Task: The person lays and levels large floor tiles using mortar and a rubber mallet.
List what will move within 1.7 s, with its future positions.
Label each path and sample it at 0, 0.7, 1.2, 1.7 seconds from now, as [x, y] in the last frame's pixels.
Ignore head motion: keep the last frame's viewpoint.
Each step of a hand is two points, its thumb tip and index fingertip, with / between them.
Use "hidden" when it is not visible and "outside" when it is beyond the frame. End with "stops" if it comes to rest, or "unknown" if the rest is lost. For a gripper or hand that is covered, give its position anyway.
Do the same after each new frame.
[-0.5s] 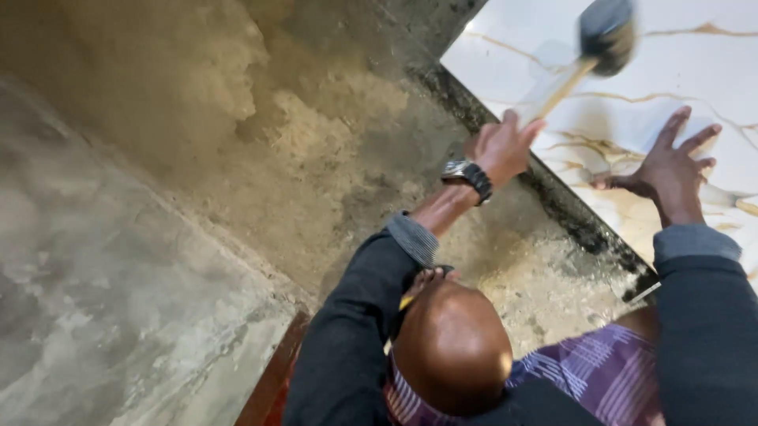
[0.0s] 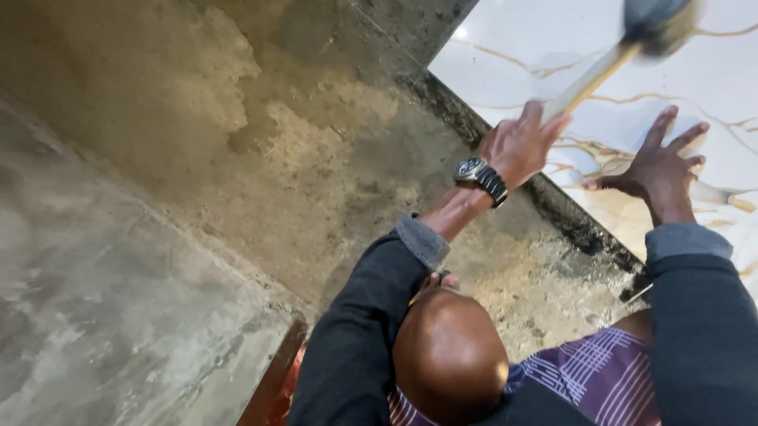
rubber mallet with wooden handle: [629, 50] [553, 87] [359, 193] [388, 237]
left hand: [552, 127]/[537, 121] [506, 138]/[500, 125] [377, 248]/[374, 252] outside/[427, 383]
right hand: [586, 183]/[675, 108] [584, 184]/[681, 109] [577, 182]/[651, 120] [599, 206]/[618, 205]

